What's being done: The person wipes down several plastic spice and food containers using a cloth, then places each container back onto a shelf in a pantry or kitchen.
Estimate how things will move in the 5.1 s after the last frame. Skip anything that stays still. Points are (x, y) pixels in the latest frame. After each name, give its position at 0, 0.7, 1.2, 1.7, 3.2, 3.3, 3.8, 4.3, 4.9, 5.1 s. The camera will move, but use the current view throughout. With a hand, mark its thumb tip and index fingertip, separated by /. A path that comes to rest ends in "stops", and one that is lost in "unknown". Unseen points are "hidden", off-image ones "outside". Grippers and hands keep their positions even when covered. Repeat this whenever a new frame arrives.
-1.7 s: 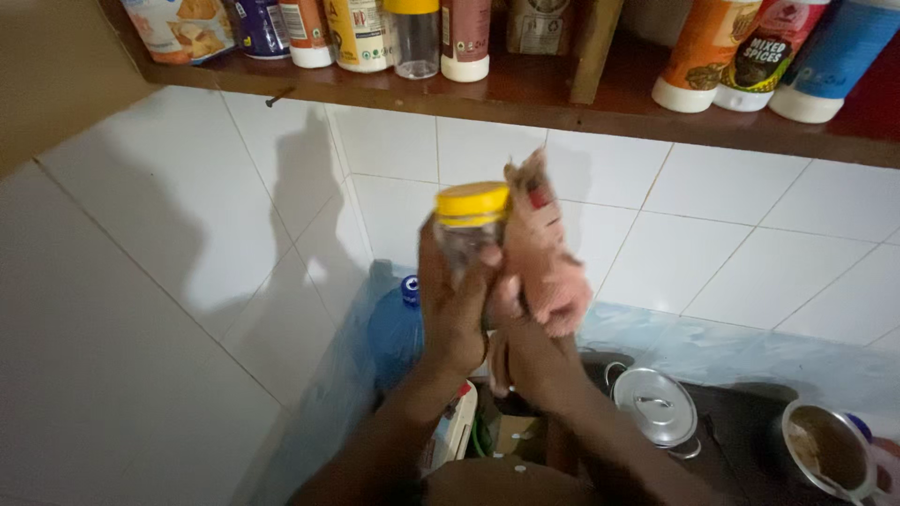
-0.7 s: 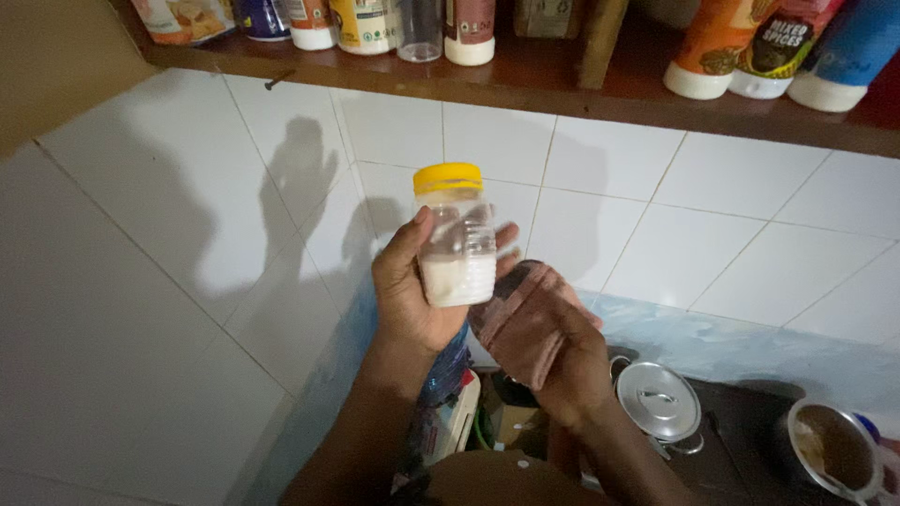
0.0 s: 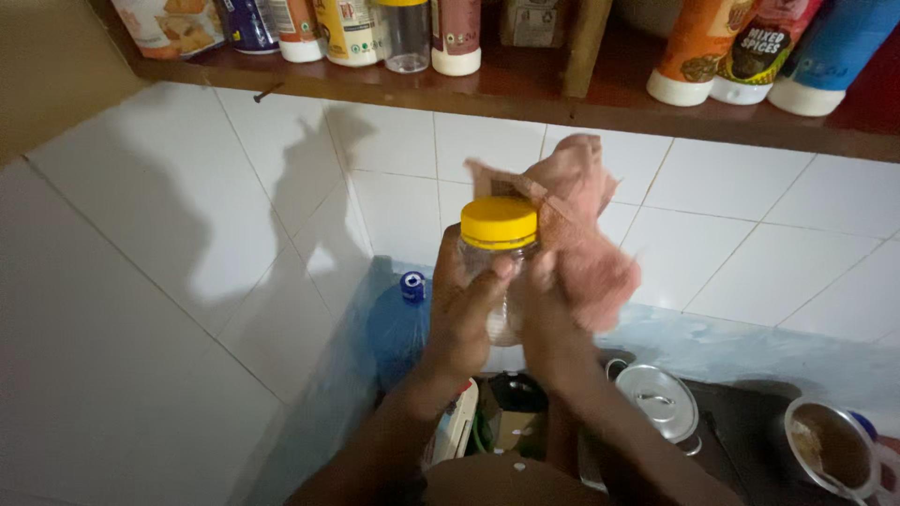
clear plastic jar of white powder with yellow lid: (498, 264) (452, 237) (466, 260) (463, 262) (485, 233) (472, 213) (468, 225) (457, 226) (445, 227) (449, 228)
pink cloth: (579, 232) (511, 302) (537, 284) (538, 296) (567, 250) (535, 286) (539, 296) (533, 288) (535, 308) (588, 266)
left hand: (499, 258)/(496, 220) (469, 245)/(457, 212) (483, 274)/(458, 232) (478, 268)/(448, 235) (521, 247)/(502, 203) (502, 226)/(484, 190) (496, 242)/(465, 194) (456, 213)/(445, 190) (434, 207)/(446, 179) (449, 210)/(445, 179)
right hand: (535, 281)/(536, 257) (494, 336)/(503, 281) (503, 287)/(491, 256) (500, 305)/(531, 250) (523, 299)/(546, 239) (488, 343)/(507, 275) (492, 353)/(510, 285) (507, 324)/(516, 271) (592, 277)/(549, 260) (590, 291)/(566, 260)

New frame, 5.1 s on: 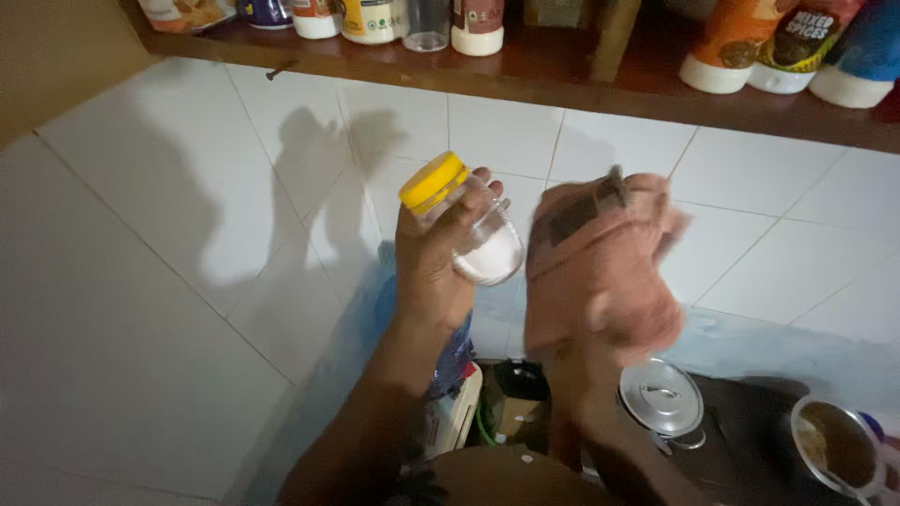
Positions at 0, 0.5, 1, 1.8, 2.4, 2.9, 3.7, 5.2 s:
clear plastic jar of white powder with yellow lid: (463, 219) (497, 247) (467, 217) (449, 212) (443, 207) (453, 210) (453, 197) (448, 209)
pink cloth: (602, 264) (557, 212) (584, 274) (536, 279) (559, 278) (553, 294) (507, 308) (588, 298)
left hand: (465, 201)/(460, 170) (506, 239)/(494, 204) (387, 178)/(459, 168) (391, 190)/(444, 169) (364, 168)/(436, 158) (365, 162)/(450, 165) (422, 169)/(452, 158) (405, 171)/(455, 165)
right hand: (603, 290)/(579, 257) (547, 251)/(557, 234) (605, 279)/(601, 236) (511, 297)/(519, 277) (573, 277)/(568, 282) (535, 274)/(555, 223) (479, 325)/(486, 275) (551, 320)/(570, 286)

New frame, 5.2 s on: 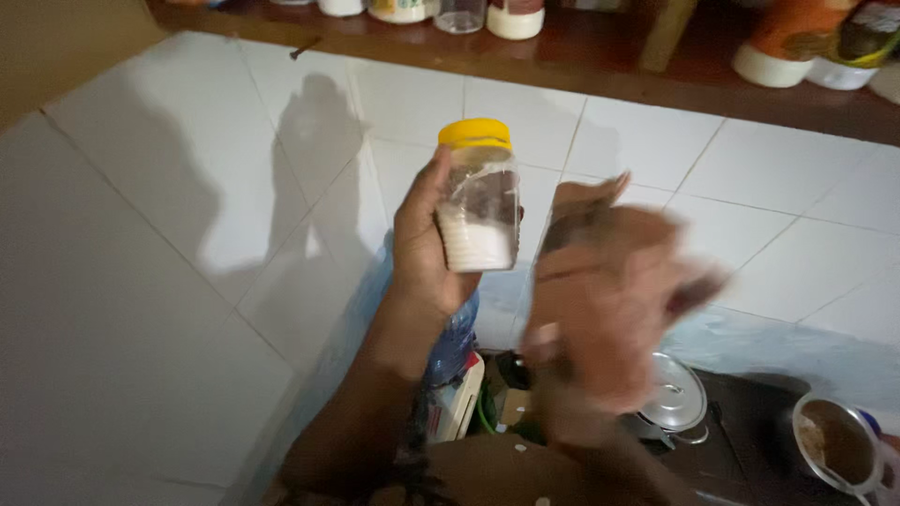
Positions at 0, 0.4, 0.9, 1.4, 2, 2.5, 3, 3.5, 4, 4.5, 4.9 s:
clear plastic jar of white powder with yellow lid: (477, 197) (496, 225) (503, 232) (512, 244) (484, 223) (547, 270) (562, 266) (578, 283) (563, 290) (578, 283) (545, 259)
pink cloth: (612, 292) (565, 265) (558, 280) (590, 288) (591, 289) (638, 268) (664, 293) (654, 279) (654, 298) (646, 281) (671, 290)
left hand: (434, 154)/(485, 149) (480, 186)/(490, 156) (503, 207)/(497, 163) (527, 240)/(503, 174) (455, 213)/(462, 172) (567, 312)/(540, 217) (550, 252)/(543, 215) (566, 299)/(564, 233) (566, 269)/(546, 242) (577, 304)/(555, 218) (549, 258)/(530, 224)
right hand: (573, 315)/(593, 280) (495, 329)/(505, 282) (494, 335)/(514, 274) (531, 329)/(552, 271) (550, 303)/(558, 264) (632, 252)/(593, 237) (644, 289)/(605, 264) (663, 275)/(620, 260) (679, 282)/(627, 266) (679, 273)/(605, 262) (712, 289)/(635, 254)

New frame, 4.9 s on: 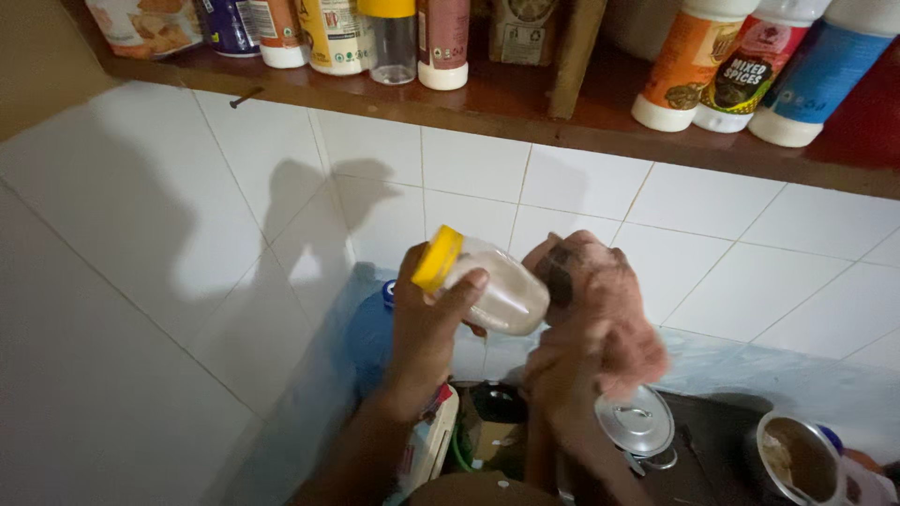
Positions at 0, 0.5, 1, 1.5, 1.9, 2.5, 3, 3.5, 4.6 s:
clear plastic jar of white powder with yellow lid: (481, 282) (506, 310) (504, 303) (500, 331) (510, 319) (518, 359) (485, 311) (512, 305) (556, 325)
pink cloth: (598, 306) (590, 300) (588, 300) (601, 309) (584, 301) (544, 288) (550, 307) (573, 313) (624, 318)
left hand: (482, 282)/(467, 249) (507, 319)/(490, 262) (498, 314)/(484, 261) (500, 335)/(496, 282) (524, 356)/(505, 289) (517, 374)/(516, 306) (516, 350)/(480, 267) (550, 351)/(490, 263) (560, 379)/(549, 301)
right hand: (630, 304)/(567, 273) (625, 307)/(560, 278) (628, 303)/(564, 274) (628, 311)/(581, 288) (564, 312)/(559, 288) (526, 284)/(498, 298) (542, 313)/(505, 321) (561, 299)/(524, 300) (573, 328)/(562, 315)

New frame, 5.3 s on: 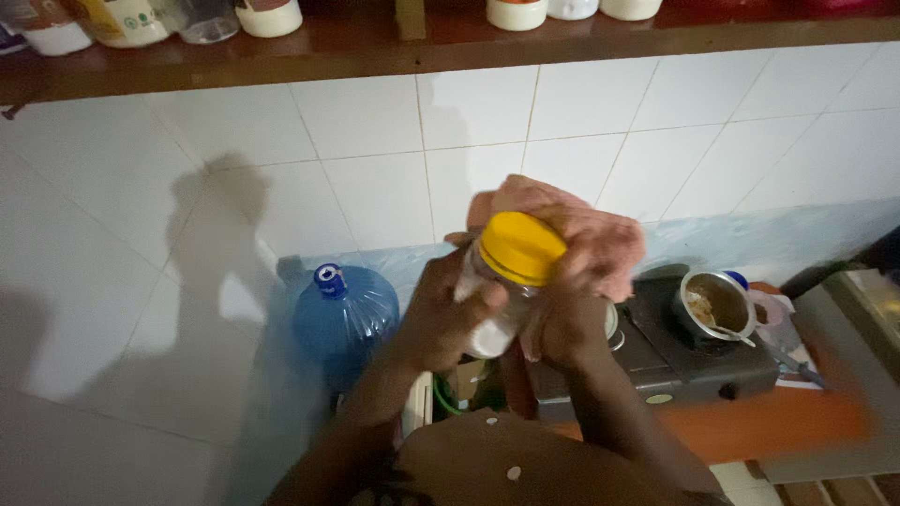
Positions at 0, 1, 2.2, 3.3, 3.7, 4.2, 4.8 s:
clear plastic jar of white powder with yellow lid: (506, 278) (516, 265) (503, 250) (476, 204) (480, 205) (470, 217) (475, 215)
pink cloth: (577, 239) (590, 238) (585, 220) (559, 290) (556, 295) (557, 286) (543, 260)
left hand: (496, 290)/(522, 260) (513, 315)/(503, 245) (500, 269)/(491, 210) (406, 187)/(495, 166) (421, 212)/(492, 175) (407, 181)/(489, 176) (437, 178)/(488, 170)
right hand: (547, 264)/(532, 233) (525, 265)/(531, 228) (535, 248)/(519, 244) (549, 264)/(517, 251) (554, 268)/(523, 261) (553, 264)/(524, 248) (540, 306)/(534, 245)

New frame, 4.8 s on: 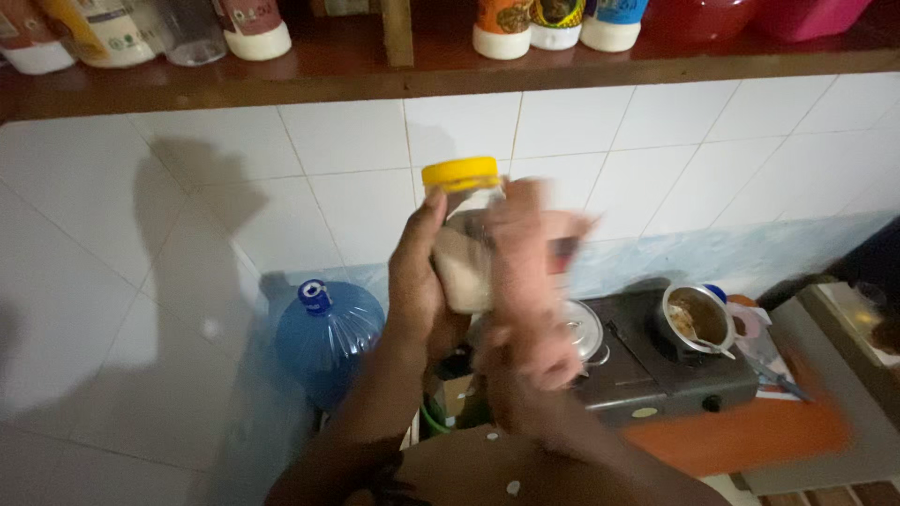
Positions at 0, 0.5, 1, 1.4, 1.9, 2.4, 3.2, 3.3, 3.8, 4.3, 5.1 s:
clear plastic jar of white powder with yellow lid: (465, 235) (436, 235) (419, 238) (395, 234) (413, 230) (441, 238) (397, 203) (396, 198) (418, 216) (416, 208) (431, 250)
pink cloth: (532, 278) (505, 288) (500, 281) (525, 306) (548, 287) (531, 201) (522, 288) (521, 289) (513, 257) (554, 235) (518, 219)
left hand: (428, 200)/(477, 191) (414, 211)/(450, 198) (389, 229)/(410, 194) (345, 218)/(392, 191) (375, 204)/(425, 191) (455, 232)/(453, 204) (346, 170)/(393, 156) (331, 168)/(386, 149) (411, 202)/(440, 190) (390, 193)/(384, 156) (467, 252)/(428, 211)
right hand: (529, 324)/(523, 264) (467, 371)/(466, 294) (514, 294)/(482, 273) (566, 282)/(525, 274) (579, 268)/(557, 236) (474, 266)/(465, 229) (497, 318)/(491, 292) (508, 303)/(499, 277) (466, 281)/(461, 228) (563, 243)/(529, 206) (514, 231)/(488, 202)

